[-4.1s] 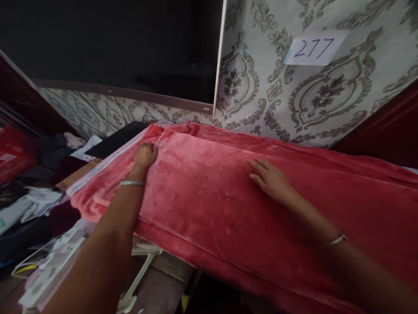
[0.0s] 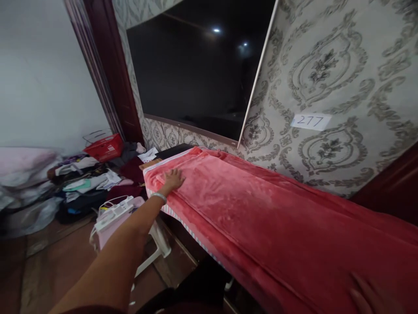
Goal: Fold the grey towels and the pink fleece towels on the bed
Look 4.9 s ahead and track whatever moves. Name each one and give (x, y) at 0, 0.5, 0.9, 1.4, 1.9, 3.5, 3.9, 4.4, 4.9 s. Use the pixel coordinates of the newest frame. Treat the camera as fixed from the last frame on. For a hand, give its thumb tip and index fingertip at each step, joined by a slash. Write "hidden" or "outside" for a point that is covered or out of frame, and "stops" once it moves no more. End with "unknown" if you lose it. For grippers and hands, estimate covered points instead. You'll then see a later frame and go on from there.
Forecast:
pink fleece towel: (304, 231) (319, 242) (329, 249) (341, 257) (341, 253) (349, 264) (351, 265) (344, 264) (343, 260)

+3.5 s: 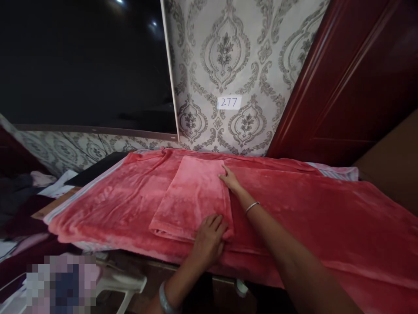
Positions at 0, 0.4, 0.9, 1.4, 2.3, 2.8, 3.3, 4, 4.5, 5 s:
left hand: (218, 240)/(229, 224) (219, 241)/(229, 225) (223, 241)/(228, 221) (195, 188)/(191, 177) (194, 190)/(191, 179) (199, 171)/(196, 163) (199, 172)/(196, 165) (187, 218)/(187, 201) (187, 216)/(186, 200) (184, 216)/(185, 199)
right hand: (218, 176)/(219, 166) (222, 179)/(220, 170) (223, 177)/(224, 168) (209, 186)/(214, 177) (225, 171)/(223, 165) (212, 174)/(218, 167) (213, 174)/(218, 168) (205, 235)/(205, 212) (212, 237)/(212, 216) (223, 224)/(218, 210)

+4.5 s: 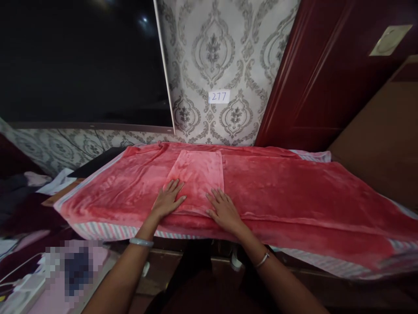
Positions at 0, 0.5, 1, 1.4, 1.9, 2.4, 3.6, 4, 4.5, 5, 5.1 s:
pink fleece towel: (258, 188) (258, 188) (258, 188) (250, 187) (247, 185) (241, 180) (241, 180) (241, 180) (243, 177) (241, 176) (240, 176)
left hand: (184, 196)/(184, 183) (182, 196)/(182, 183) (191, 156)/(191, 152) (192, 158)/(191, 153) (195, 158)/(193, 154) (197, 159)/(192, 151) (203, 155)/(204, 152) (223, 169)/(223, 162) stops
right hand: (207, 210)/(206, 195) (215, 199)/(211, 189) (226, 159)/(227, 155) (217, 152)/(221, 149) (220, 158)/(217, 156) (210, 159)/(212, 151) (287, 184)/(288, 177) (352, 202)/(359, 200) (398, 217)/outside unknown

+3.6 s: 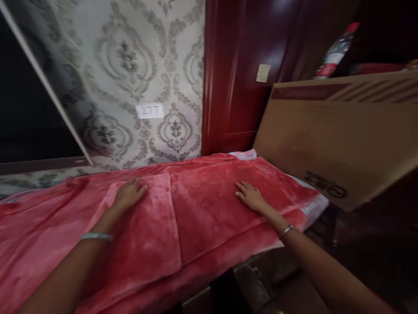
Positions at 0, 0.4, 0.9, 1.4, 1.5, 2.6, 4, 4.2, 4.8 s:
pink fleece towel: (193, 211) (193, 211) (198, 204) (195, 204) (194, 203) (189, 215) (186, 214) stops
left hand: (146, 187)/(147, 181) (175, 197)/(174, 188) (173, 196)/(173, 188) (174, 197)/(173, 188) (174, 196)/(172, 187) (174, 200)/(178, 196) (197, 181)/(193, 173) (196, 181)/(192, 173) (195, 175)/(187, 169)
right hand: (237, 193)/(236, 184) (281, 193)/(284, 189) (305, 195)/(315, 191) unknown

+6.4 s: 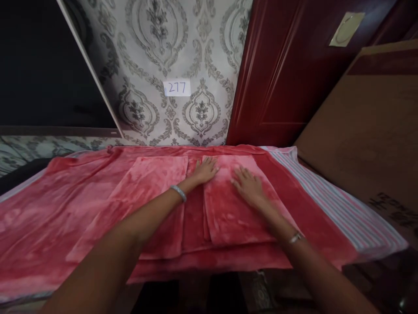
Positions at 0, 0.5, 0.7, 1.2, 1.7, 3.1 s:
left hand: (218, 169)/(216, 160) (216, 180)/(214, 172) (200, 196)/(203, 182) (136, 234)/(141, 215) (98, 232)/(97, 215) (128, 212)/(135, 197)
right hand: (231, 181)/(233, 171) (217, 218)/(216, 200) (218, 218)/(217, 200) (219, 217)/(217, 200) (160, 257)/(159, 229) unknown

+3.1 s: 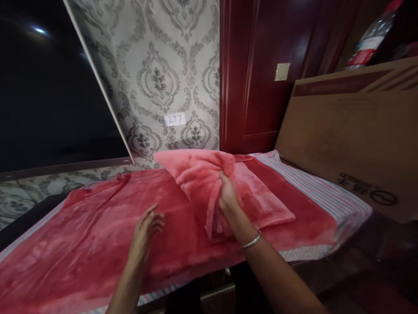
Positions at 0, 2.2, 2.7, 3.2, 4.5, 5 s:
pink fleece towel: hidden (183, 224) (185, 224) (190, 223) stops
left hand: (158, 214)/(157, 206) (125, 214)/(126, 217) (150, 231)/(125, 221) unknown

